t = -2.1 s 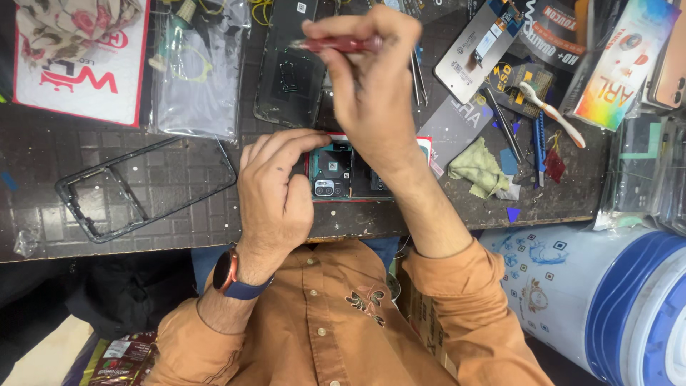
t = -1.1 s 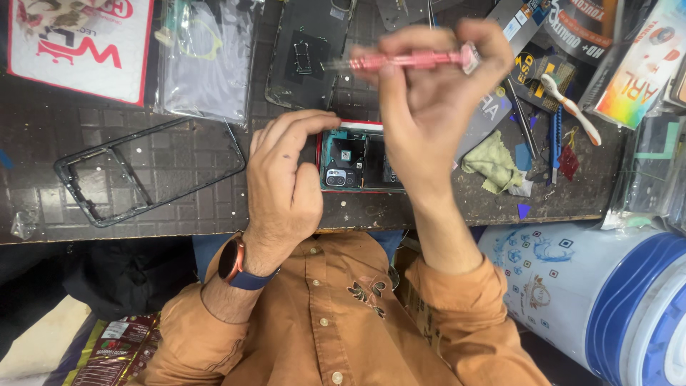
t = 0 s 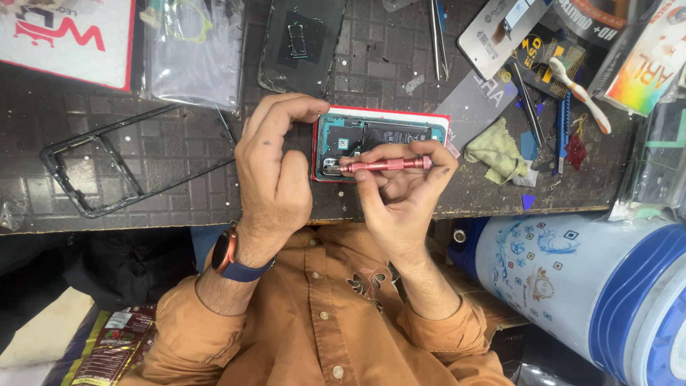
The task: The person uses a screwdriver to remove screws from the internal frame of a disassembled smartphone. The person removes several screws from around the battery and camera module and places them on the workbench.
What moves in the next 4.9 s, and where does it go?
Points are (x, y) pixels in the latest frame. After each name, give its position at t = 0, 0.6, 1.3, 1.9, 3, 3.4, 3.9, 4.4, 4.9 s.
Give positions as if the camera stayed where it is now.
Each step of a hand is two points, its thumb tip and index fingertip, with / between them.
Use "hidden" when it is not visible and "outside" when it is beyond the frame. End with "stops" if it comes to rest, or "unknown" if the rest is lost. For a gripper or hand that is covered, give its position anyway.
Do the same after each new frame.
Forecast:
red precision screwdriver: (384, 165) (378, 169) (327, 163) hidden hidden hidden (462, 174) (437, 173) (434, 177)
opened teal smartphone: (381, 148) (381, 148) (381, 148) (379, 141) (377, 131) (376, 142) (370, 145) (362, 146) (356, 147)
left hand: (288, 154)/(316, 107) (285, 153)/(313, 108) (285, 150)/(313, 106) (274, 145)/(303, 103) (274, 144)/(302, 102) (275, 146)/(304, 104) (331, 153)/(330, 97) (325, 138)/(321, 102) (276, 65)/(256, 35)
right hand: (361, 171)/(411, 143) (356, 175)/(404, 150) (326, 190)/(330, 171) (331, 197)/(331, 160) (316, 175)/(332, 145) (312, 178)/(313, 138) (460, 166)/(457, 149) (425, 167)/(426, 150) (417, 170)/(416, 159)

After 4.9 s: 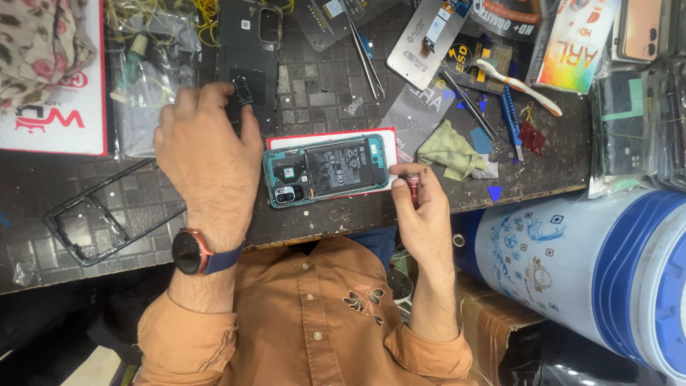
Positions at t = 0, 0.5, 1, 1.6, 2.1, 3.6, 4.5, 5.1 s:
red precision screwdriver: (413, 186) (412, 188) (419, 184) (424, 182) (424, 196) (416, 281) (417, 284) (479, 188)
left hand: (245, 112)/(224, 91) (238, 104)/(228, 104) (220, 90)/(211, 91) (214, 88)/(214, 82) (221, 83)/(221, 76) (299, 296)/(298, 272) (315, 287)/(309, 267) (344, 250)/(304, 180)
right hand: (396, 182)/(393, 172) (393, 184)/(391, 174) (406, 184)/(399, 174) (412, 188)/(405, 172) (419, 192)/(415, 181) (363, 278)/(517, 257) (362, 277)/(513, 271) (438, 175)/(571, 180)

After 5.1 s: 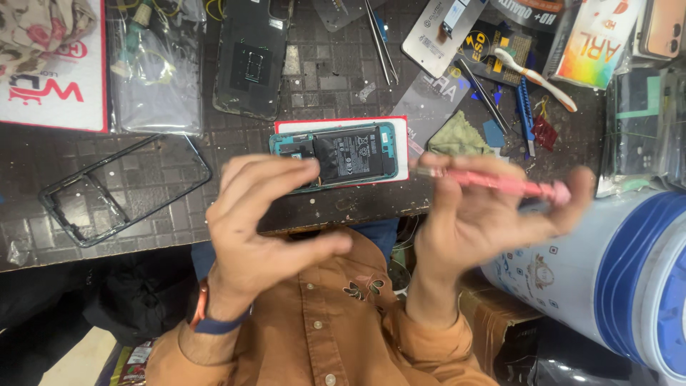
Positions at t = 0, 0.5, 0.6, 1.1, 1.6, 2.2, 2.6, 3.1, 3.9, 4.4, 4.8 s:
red precision screwdriver: (491, 182) (436, 152) (436, 151) (406, 155) (421, 149) (381, 175) (379, 170) (376, 169) (378, 171) stops
opened teal smartphone: (334, 155) (337, 157) (336, 158) (336, 159) (338, 158) (311, 172) stops
white pad with red border: (342, 152) (342, 152) (342, 152) (342, 152) (344, 151) (320, 168) stops
left hand: (349, 241)/(311, 167) (332, 199)/(313, 126) (333, 197)/(314, 127) (334, 198)/(315, 129) (336, 197)/(321, 129) (305, 215)/(295, 143) stops
right hand: (448, 167)/(588, 178) (404, 154)/(477, 140) (404, 153)/(477, 139) (389, 158)/(427, 149) (418, 159)/(432, 140) (381, 184)/(405, 170) (377, 178)/(402, 158) (383, 182)/(399, 161) (385, 184)/(415, 171) (375, 176)/(423, 165) (382, 181)/(417, 172)

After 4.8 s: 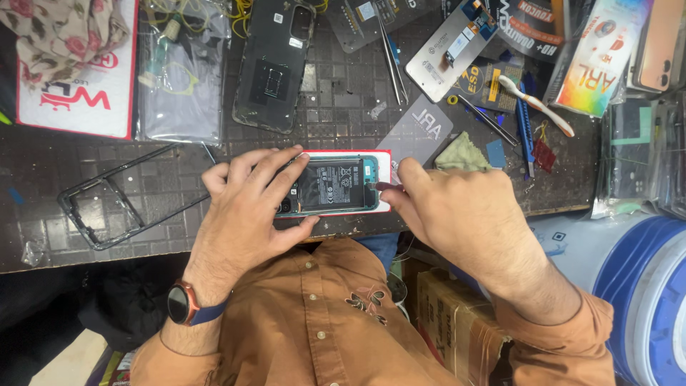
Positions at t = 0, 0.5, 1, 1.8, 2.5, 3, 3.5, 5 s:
red precision screwdriver: (387, 187) (376, 185) (397, 182) (404, 174) (443, 237) (425, 240) (418, 264) (406, 157)
left hand: (315, 225)/(302, 158) (304, 166)/(279, 128) (256, 69)/(254, 66) (235, 57)/(219, 50) (299, 200)/(316, 231) (323, 212)/(332, 238) (325, 214)/(331, 237) (328, 202)/(308, 172)
right hand: (388, 195)/(423, 188) (378, 190)/(393, 176) (387, 186)/(409, 167) (390, 180)/(423, 151) (395, 233)/(521, 219) (371, 236)/(515, 229) (361, 239)/(512, 270) (383, 164)/(435, 142)

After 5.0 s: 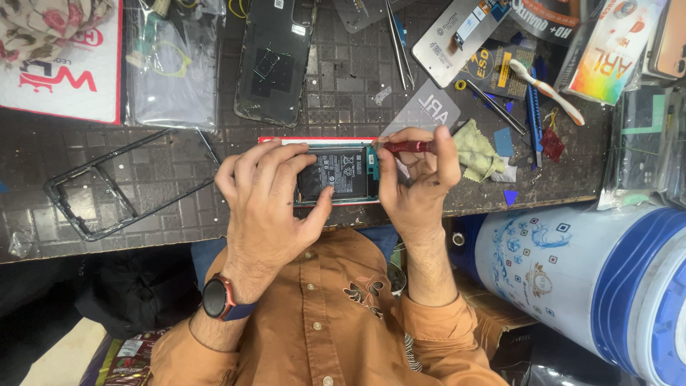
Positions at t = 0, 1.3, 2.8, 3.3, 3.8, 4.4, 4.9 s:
red precision screwdriver: (409, 146) (386, 144) (392, 144) (397, 146) (398, 148) (417, 122) (434, 202)
left hand: (328, 191)/(308, 160) (326, 191)/(306, 155) (325, 190)/(305, 159) (321, 175)/(299, 156) (256, 88)/(252, 87) (252, 104)/(251, 105) (299, 185)/(320, 206)
right hand: (385, 152)/(441, 130) (384, 137)/(423, 120) (387, 153)/(411, 133) (388, 156)/(404, 136) (388, 157)/(403, 139) (403, 127)/(442, 91) (398, 204)/(514, 173)

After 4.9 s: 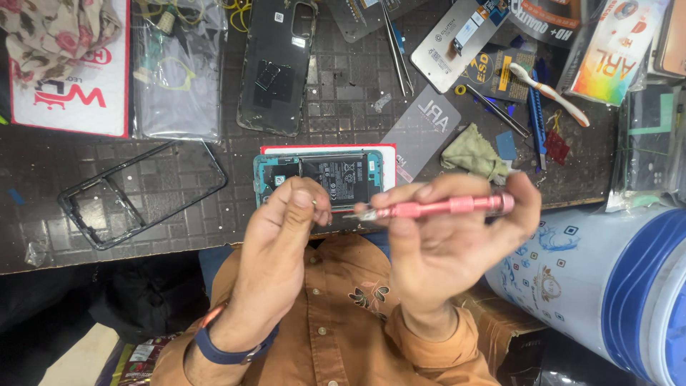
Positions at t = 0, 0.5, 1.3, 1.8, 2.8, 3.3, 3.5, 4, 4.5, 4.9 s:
red precision screwdriver: (435, 207) (421, 215) (414, 240) (453, 189) (433, 185) (407, 188) (401, 186) (402, 184) (406, 184) (400, 185)
left hand: (302, 193)/(323, 213) (322, 207)/(337, 227) (323, 206)/(334, 220) (336, 201)/(324, 165) (333, 191)/(328, 176) stops
right hand: (399, 210)/(515, 177) (382, 220)/(510, 183) (365, 226)/(493, 233) (420, 184)/(521, 177) (402, 187)/(472, 171) (409, 185)/(429, 177) (398, 185)/(411, 170) (405, 192)/(437, 176) (409, 197)/(436, 174) (409, 195)/(438, 184)

